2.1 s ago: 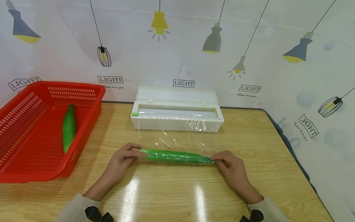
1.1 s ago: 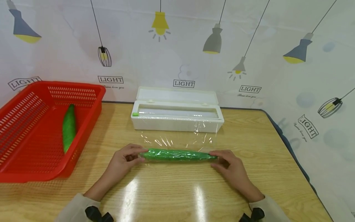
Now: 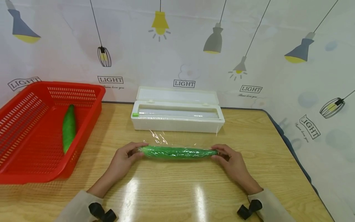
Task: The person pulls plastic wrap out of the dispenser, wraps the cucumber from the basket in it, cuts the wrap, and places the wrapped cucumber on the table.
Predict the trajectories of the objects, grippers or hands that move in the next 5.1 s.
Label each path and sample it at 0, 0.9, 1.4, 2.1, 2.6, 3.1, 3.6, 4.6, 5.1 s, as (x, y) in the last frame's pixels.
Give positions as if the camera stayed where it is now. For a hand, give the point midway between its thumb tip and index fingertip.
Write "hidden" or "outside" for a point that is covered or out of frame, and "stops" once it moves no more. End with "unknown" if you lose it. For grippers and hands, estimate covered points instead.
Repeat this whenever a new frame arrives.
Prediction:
green cucumber: (177, 152) (177, 149) (177, 146) (177, 142) (177, 138) stops
clear plastic wrap sheet: (177, 138) (177, 136) (177, 133) (177, 131) stops
left hand: (148, 147) (148, 145) (148, 142) (148, 140) (148, 136) stops
right hand: (211, 150) (210, 146) (210, 144) (210, 141) (211, 140) (211, 139) (211, 138) stops

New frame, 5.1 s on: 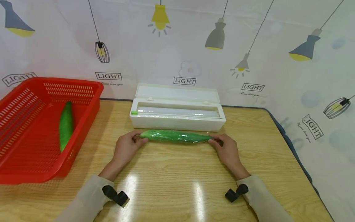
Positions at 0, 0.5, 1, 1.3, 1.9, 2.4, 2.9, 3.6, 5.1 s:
left hand: (149, 135) (148, 133) (147, 134) (148, 134) (139, 113) (143, 112) (142, 111) stops
right hand: (208, 137) (209, 137) (209, 137) (210, 138) (209, 138) (211, 137) (187, 119) (146, 109) (137, 113)

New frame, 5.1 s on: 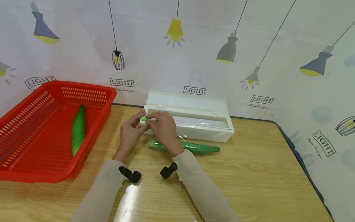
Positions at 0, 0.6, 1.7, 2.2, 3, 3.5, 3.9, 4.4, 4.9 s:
small green slide cutter: (144, 118) (145, 118) (147, 119) (149, 118) (153, 120) (155, 120) (155, 120) (159, 120) (160, 121)
right hand: (148, 119) (148, 117) (151, 118) (152, 118) (157, 119) (158, 119) (158, 119) (162, 120) (162, 120)

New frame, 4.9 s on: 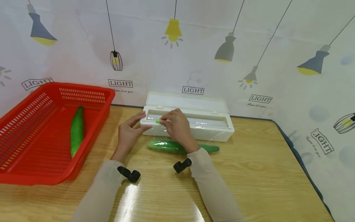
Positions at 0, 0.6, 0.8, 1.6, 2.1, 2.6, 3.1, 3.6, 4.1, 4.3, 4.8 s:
small green slide cutter: (159, 121) (162, 122) (164, 122) (170, 122) (175, 122) (178, 122) (181, 123) (184, 123) (186, 123) stops
right hand: (161, 121) (164, 120) (166, 120) (173, 121) (177, 121) (180, 121) (183, 122) (186, 122) (188, 122) stops

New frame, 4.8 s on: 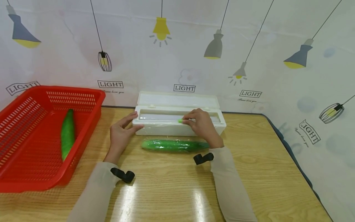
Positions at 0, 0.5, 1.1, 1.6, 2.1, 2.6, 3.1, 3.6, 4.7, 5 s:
small green slide cutter: (180, 121) (184, 121) (190, 121) (194, 121) (198, 121) (201, 121) (203, 121) (204, 121) (212, 121) (215, 121)
right hand: (183, 120) (186, 121) (191, 120) (195, 120) (199, 121) (203, 121) (204, 121) (205, 120) (213, 120) (215, 120)

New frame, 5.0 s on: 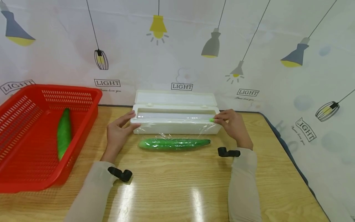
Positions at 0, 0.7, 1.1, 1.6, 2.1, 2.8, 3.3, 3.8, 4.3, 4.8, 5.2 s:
small green slide cutter: (212, 120) (215, 120) (215, 120) (216, 120) (220, 120) hidden hidden (220, 121) stops
left hand: (140, 118) (140, 118) (140, 118) (140, 118) (139, 118) (140, 118) (139, 117) (130, 115) (134, 141) (141, 142) (142, 142)
right hand: (213, 119) (216, 119) (216, 119) (217, 120) (220, 120) (215, 116) (212, 116) (222, 108) (217, 142) (207, 140) (207, 140)

